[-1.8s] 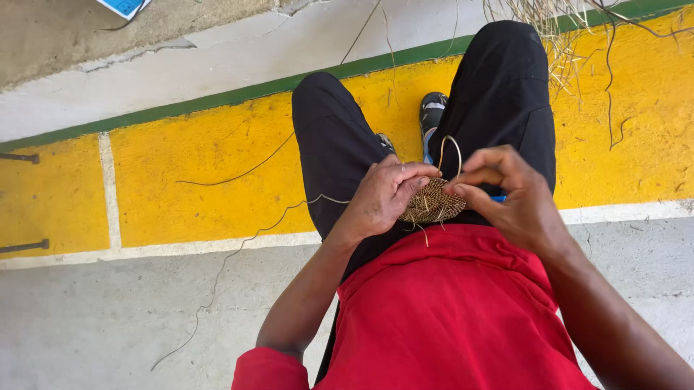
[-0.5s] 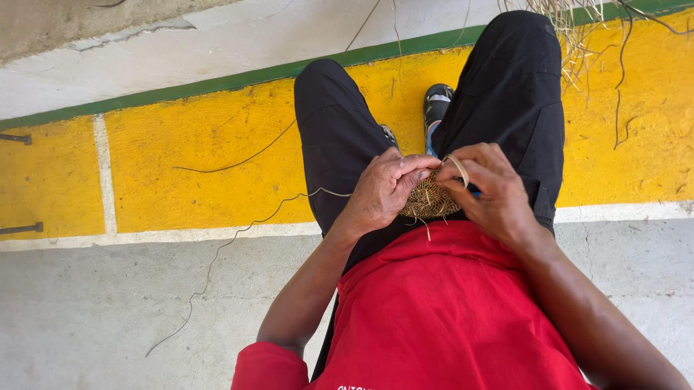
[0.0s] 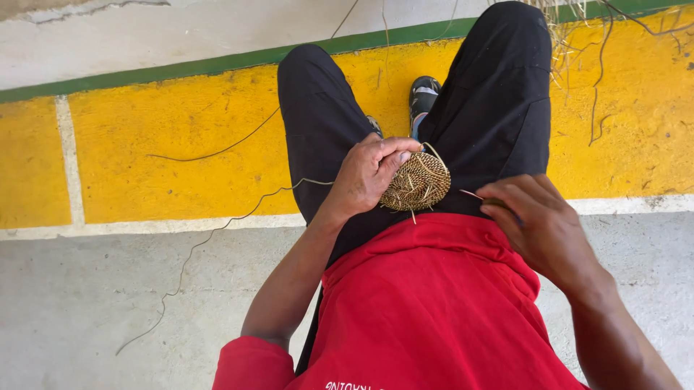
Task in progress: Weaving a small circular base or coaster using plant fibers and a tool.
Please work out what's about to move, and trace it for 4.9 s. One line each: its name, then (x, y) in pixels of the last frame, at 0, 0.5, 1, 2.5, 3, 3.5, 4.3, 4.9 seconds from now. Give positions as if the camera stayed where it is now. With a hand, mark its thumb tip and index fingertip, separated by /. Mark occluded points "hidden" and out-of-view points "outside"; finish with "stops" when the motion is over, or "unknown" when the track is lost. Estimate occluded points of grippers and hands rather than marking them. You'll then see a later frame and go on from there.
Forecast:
round woven fiber coaster: (416, 182) (430, 195) (429, 200) (424, 194) (426, 192) (426, 190) (424, 195) (422, 195)
blue-handled awl: (493, 204) (455, 233) stops
pale fiber weaving strip: (438, 157) (442, 192) (449, 118) (447, 131) (446, 122) (448, 128) (437, 119) (427, 133)
left hand: (409, 153)/(417, 144) (424, 181)/(440, 173) (419, 181)/(431, 173) (413, 164)/(421, 159) (416, 166)/(428, 156) (416, 164)/(424, 153) (416, 176)/(426, 168) (412, 171)/(423, 165)
right hand: (486, 214)/(480, 199) (441, 164)/(430, 149) (483, 57)/(478, 66) (443, 183)/(437, 174) (447, 162)/(444, 153) (440, 165)/(441, 158) (454, 94)/(447, 88) (449, 118)/(445, 143)

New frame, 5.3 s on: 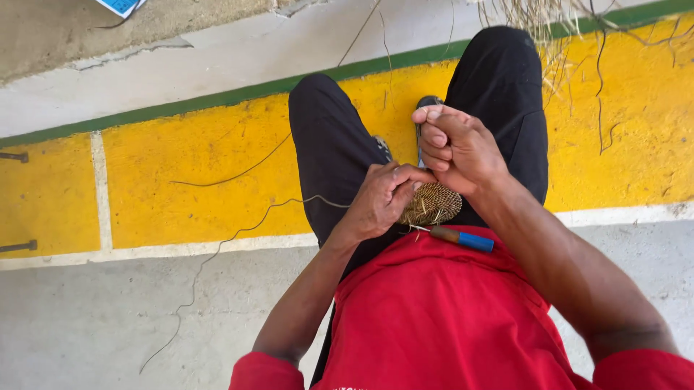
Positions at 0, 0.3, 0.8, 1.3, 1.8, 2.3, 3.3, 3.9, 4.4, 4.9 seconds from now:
round woven fiber coaster: (433, 204) (427, 200) (425, 199) (420, 201) (418, 203) (431, 205) stops
pale fiber weaving strip: (419, 146) (436, 121) (435, 136) (442, 149) (441, 163) (432, 200) (427, 150) (439, 155) (448, 149) (451, 148)
left hand: (419, 185)/(429, 182) (413, 177)/(420, 172) (413, 175)/(420, 166) (413, 176)/(422, 165) (416, 178)/(424, 167) (416, 189)/(427, 183) (420, 180)/(428, 176) (417, 181)/(428, 172) stops
right hand: (433, 113)/(422, 119) (441, 150)/(434, 145) (437, 172)/(438, 163) (429, 179)/(432, 171) (430, 189)/(425, 179) (427, 181)/(418, 175) (425, 122)/(442, 132) (449, 191)/(448, 182) (439, 188)/(442, 178) (439, 183)/(444, 176)

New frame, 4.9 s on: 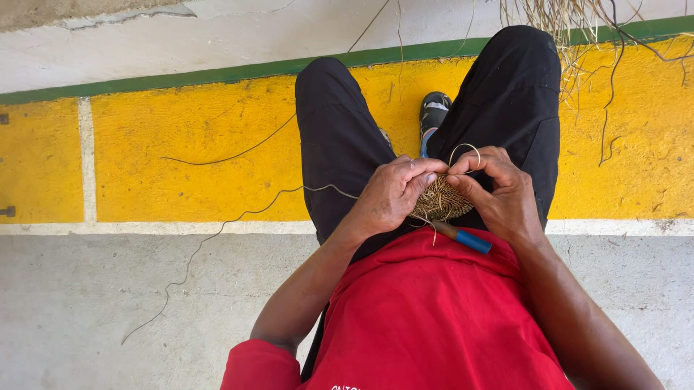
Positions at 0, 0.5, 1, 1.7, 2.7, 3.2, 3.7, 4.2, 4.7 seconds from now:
round woven fiber coaster: (440, 197) (435, 197) (445, 202) (445, 207) (454, 209) (444, 214) (439, 211) stops
pale fiber weaving strip: (466, 144) (462, 158) (454, 171) (454, 228) (445, 159) (448, 183) (453, 194) (488, 189) (505, 173)
left hand: (434, 174)/(444, 166) (433, 175)/(444, 162) (429, 183)/(431, 174) (438, 203)/(437, 192) (444, 191)/(444, 188) (429, 226)/(431, 212) (421, 223)/(422, 212) (428, 223)/(427, 214) (395, 223)/(393, 216)
right hand: (450, 180)/(456, 173) (447, 184)/(452, 177) (466, 189)/(460, 179) (455, 199)/(465, 192) (439, 93)/(455, 103) (449, 231)/(456, 215) (457, 232)/(463, 223) (465, 228)/(473, 221) (475, 225)/(466, 213)

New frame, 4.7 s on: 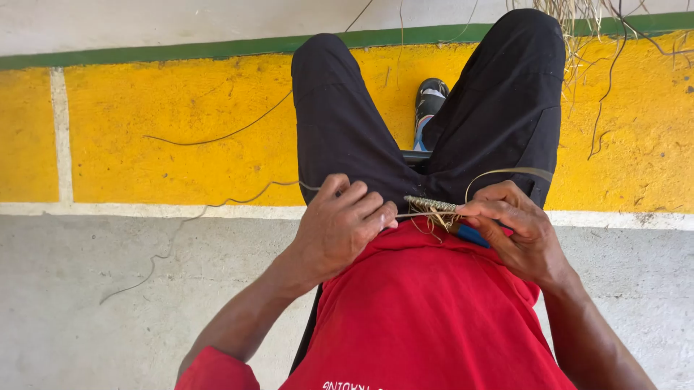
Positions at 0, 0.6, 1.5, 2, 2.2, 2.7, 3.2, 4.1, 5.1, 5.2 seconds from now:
round woven fiber coaster: (433, 205) (437, 213) (446, 213) (436, 211) (439, 212) (432, 216) (438, 196) (444, 202) (438, 188) (437, 189)
pale fiber weaving strip: (504, 170) (519, 166) (508, 180) (503, 183) (493, 183) (475, 156) (471, 119) (478, 127) (477, 145) (477, 147)
left hand: (390, 220)/(388, 213) (412, 215)/(409, 204) (411, 227)/(419, 210) (412, 235)/(410, 212) (423, 228)/(426, 212) (423, 201)/(431, 196) (425, 183)/(428, 173) (438, 185)/(440, 180) (423, 164)/(453, 153) (423, 164)/(453, 154)
right hand: (471, 222)/(462, 210) (474, 231)/(461, 219) (488, 244)/(478, 221) (472, 234)/(467, 222) (468, 234)/(461, 221) (465, 214)/(462, 208) (459, 189)/(460, 178) (458, 165)/(451, 169) (459, 179)/(467, 170) (458, 180)/(465, 171)

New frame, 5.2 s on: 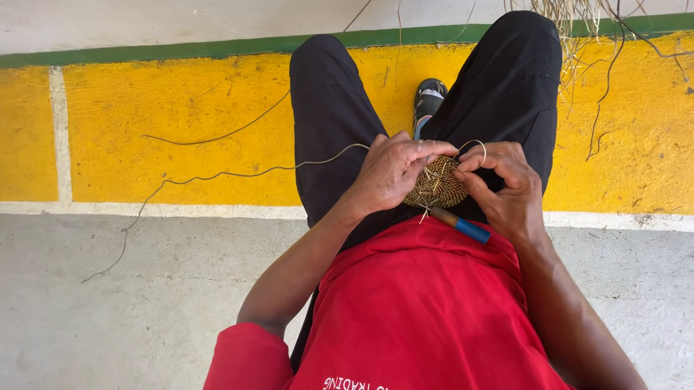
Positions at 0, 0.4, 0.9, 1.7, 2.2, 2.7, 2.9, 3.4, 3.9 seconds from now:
round woven fiber coaster: (437, 183) (435, 183) (435, 184) (436, 185) (436, 185) (434, 189) (434, 189) (440, 208) (447, 198)
pale fiber weaving strip: (476, 142) (475, 145) (474, 138) (475, 143) (469, 148) (462, 155) (464, 150) (459, 227) (474, 193)
left hand: (423, 159)/(452, 149) (424, 163)/(451, 151) (432, 157)/(451, 148) (425, 168)/(449, 151) (438, 165)/(438, 162) (437, 166)/(436, 167) (438, 169)/(437, 166) (431, 207)/(433, 200) (444, 189)/(444, 177)
right hand: (458, 174)/(464, 165) (455, 170)/(460, 163) (453, 170)/(464, 165) (456, 174)/(468, 173) (451, 175)/(459, 171) (448, 180)/(454, 172) (451, 178)/(456, 173) (448, 205)/(441, 194) (466, 181)/(457, 170)

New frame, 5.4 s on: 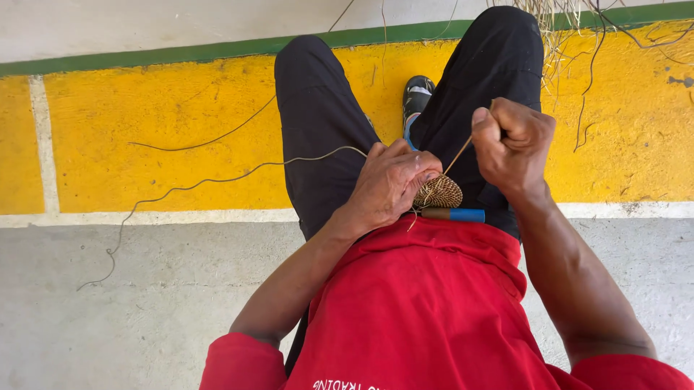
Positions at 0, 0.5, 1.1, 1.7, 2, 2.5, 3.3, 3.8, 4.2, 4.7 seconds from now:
pale fiber weaving strip: (459, 154) (458, 147) (458, 156) (457, 156) (457, 158) (456, 158) (446, 190) (442, 183) (452, 179) (444, 153)
left hand: (426, 179)/(436, 173) (424, 172)/(441, 161) (427, 173)/(442, 162) (426, 172)/(439, 157) (426, 172)/(437, 157) (425, 172)/(438, 159) (425, 194)/(421, 184) (427, 199)/(433, 190) (433, 178)/(437, 175) (437, 172)/(437, 173)
right hand: (483, 108)/(504, 140) (462, 189)/(469, 174) (444, 186)/(451, 176) (442, 178)/(447, 172) (441, 175)/(445, 170) (440, 177)/(443, 171) (457, 172)/(450, 163) (452, 167)/(450, 164) (444, 160)/(452, 172) (446, 100)/(466, 117)

